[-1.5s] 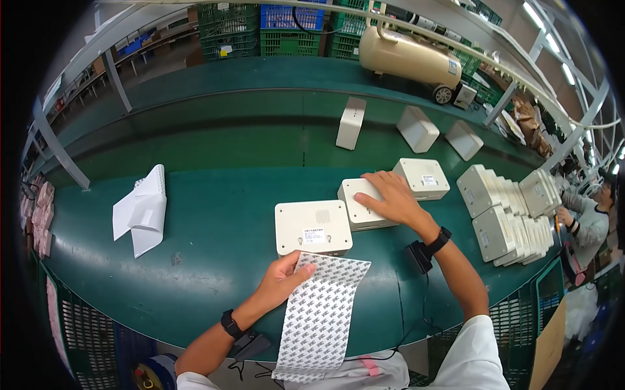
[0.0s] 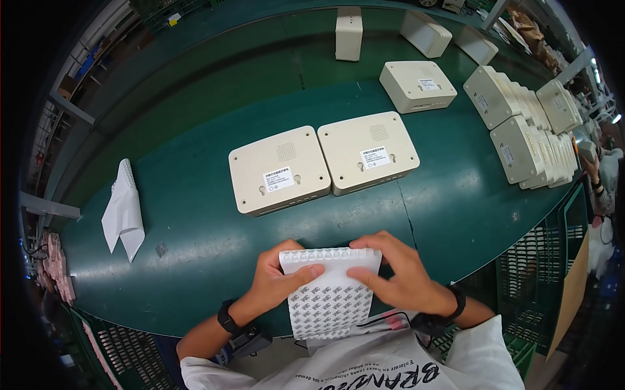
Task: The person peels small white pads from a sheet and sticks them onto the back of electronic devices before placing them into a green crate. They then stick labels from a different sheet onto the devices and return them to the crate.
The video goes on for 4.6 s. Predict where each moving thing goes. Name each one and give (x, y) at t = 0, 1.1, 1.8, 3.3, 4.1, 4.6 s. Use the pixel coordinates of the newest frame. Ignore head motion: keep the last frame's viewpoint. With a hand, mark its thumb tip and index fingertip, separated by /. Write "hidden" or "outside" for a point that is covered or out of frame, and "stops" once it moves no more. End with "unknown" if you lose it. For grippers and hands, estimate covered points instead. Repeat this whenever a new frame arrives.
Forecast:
white sheet of adhesive pads: (329, 291) (314, 315) (327, 320) (314, 308) stops
left hand: (316, 274)/(311, 253) (308, 281)/(308, 284) (325, 283)/(321, 288) (311, 274)/(304, 280) (309, 275)/(301, 280) (305, 272)/(300, 277)
right hand: (354, 278)/(357, 251) (309, 278)/(299, 270) (338, 272)/(330, 270) (266, 233)/(258, 230) (251, 177)/(252, 171) (296, 211)/(281, 196)

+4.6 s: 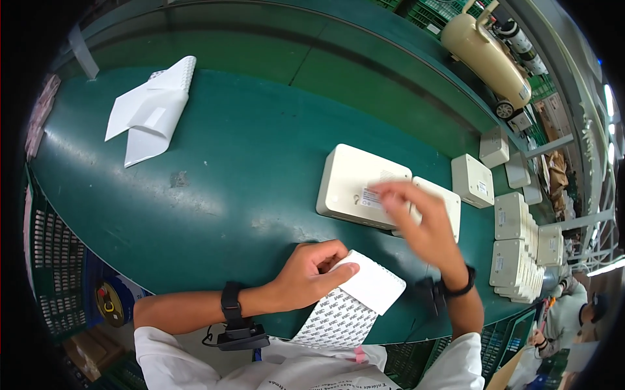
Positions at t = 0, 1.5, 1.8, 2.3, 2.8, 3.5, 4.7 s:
white sheet of adhesive pads: (347, 304) (353, 297) (352, 297) (350, 296) (352, 296) (349, 299) (357, 296)
small white pads: hidden hidden (414, 204) (408, 208) (408, 206) (408, 168) hidden
right hand: (386, 211)/(377, 190) (376, 262)/(383, 253) (413, 212)/(421, 205) (409, 213)/(413, 208) (410, 211)/(414, 205) (415, 167)/(415, 167) (385, 270)/(386, 256)

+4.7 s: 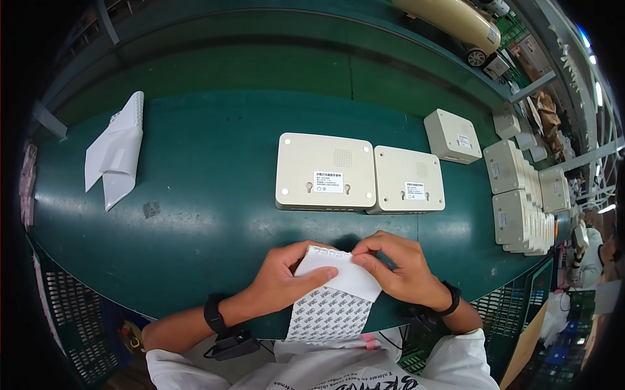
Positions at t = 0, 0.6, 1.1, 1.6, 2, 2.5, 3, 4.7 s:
small white pads: hidden (361, 248) (379, 219) (394, 194) (393, 199) (389, 173) (384, 148) hidden
left hand: (336, 260)/(331, 262) (327, 265)/(314, 269) (332, 261)/(320, 264) (329, 262)/(316, 266) (329, 261)/(315, 264) (331, 262)/(318, 263) (329, 263)/(314, 266) (329, 270)/(328, 259)
right hand: (359, 265)/(356, 251) (358, 261)/(363, 251) (371, 252)/(375, 251) (393, 199)/(397, 193) (394, 199)/(397, 195) (395, 215)/(393, 212) (391, 149)/(390, 147) (355, 265)/(356, 250)

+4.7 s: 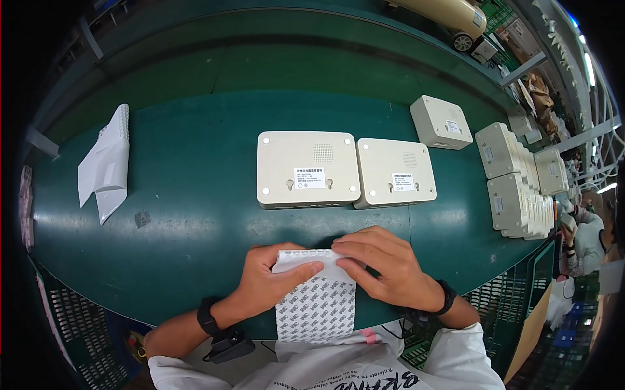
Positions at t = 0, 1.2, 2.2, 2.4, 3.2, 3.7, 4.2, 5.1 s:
white sheet of adhesive pads: (315, 295) (315, 293) (321, 287) (320, 285) (320, 287) (321, 286) (321, 284) (320, 281)
small white pads: hidden (341, 250) (427, 145) (427, 143) (432, 166) (434, 183) (434, 184) hidden
left hand: (317, 270)/(316, 259) (316, 264)/(312, 258) (314, 258)/(311, 249) (314, 257)/(311, 247) stops
right hand: (343, 264)/(342, 249) (347, 256)/(349, 248) (429, 146)/(430, 145) (428, 145)/(429, 144) (442, 176)/(443, 172) (439, 185)/(440, 184) (439, 187)/(439, 184) (428, 210)/(432, 184)

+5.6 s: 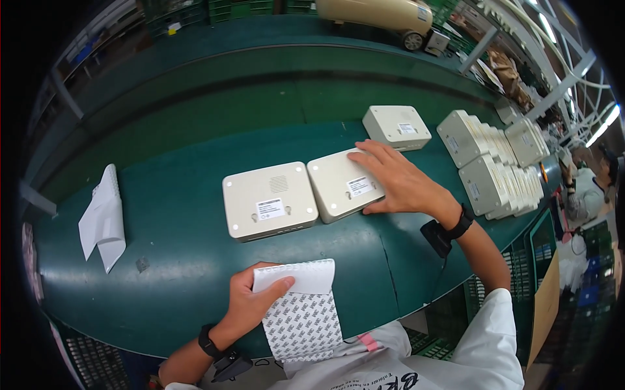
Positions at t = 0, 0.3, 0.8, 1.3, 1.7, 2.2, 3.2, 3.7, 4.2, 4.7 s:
white sheet of adhesive pads: (300, 310) (296, 314) (305, 309) (303, 307) (312, 320) (314, 324) (312, 322) (314, 324) (317, 338) (317, 341)
cream electronic device: (396, 127) (396, 127) (399, 126) (425, 216) (360, 246) (343, 259) stops
small white pads: hidden hidden hidden hidden hidden hidden hidden (355, 307) (322, 293) (321, 302)
left hand: (289, 281)/(285, 272) (291, 283)/(282, 269) (292, 275)/(274, 263) (288, 275)/(274, 264) (296, 300)/(282, 291) (311, 317)/(311, 301) (310, 315)/(313, 301) (313, 316)/(317, 302) (321, 330)/(329, 314) (322, 329)/(329, 313)
right hand: (368, 208)/(354, 155) (367, 209)/(350, 152) (399, 148)/(400, 104) (425, 245)/(438, 203) (373, 282)/(380, 245) (333, 315)/(329, 296) (349, 306)/(351, 303) (349, 309)/(355, 303) (327, 297)/(327, 287) (341, 309)/(326, 307)

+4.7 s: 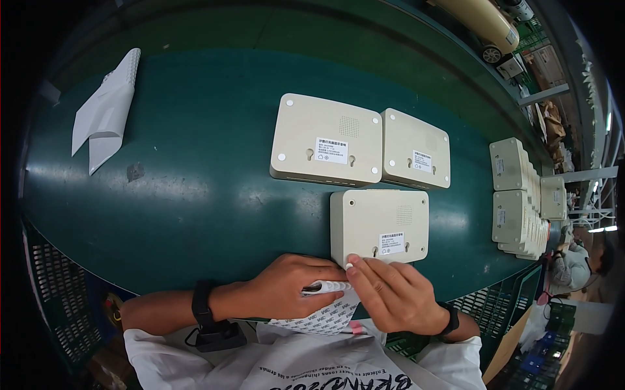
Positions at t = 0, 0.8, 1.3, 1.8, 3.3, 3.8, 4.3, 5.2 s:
white sheet of adhesive pads: (325, 310) (331, 309) (331, 308) (333, 289) stops
small white pads: (349, 265) (353, 207) hidden hidden hidden hidden hidden hidden
small white pads: hidden hidden hidden hidden (388, 279) (432, 191) stops
left hand: (336, 297)/(349, 280) (339, 300)/(350, 284) (337, 298)/(348, 281) (337, 278)/(340, 266) (334, 270)/(336, 257) stops
right hand: (366, 280)/(357, 274) (362, 208)/(361, 201) (366, 224)/(356, 209) (391, 277)/(391, 261) (387, 271)/(401, 273) (430, 192)/(433, 189) stops

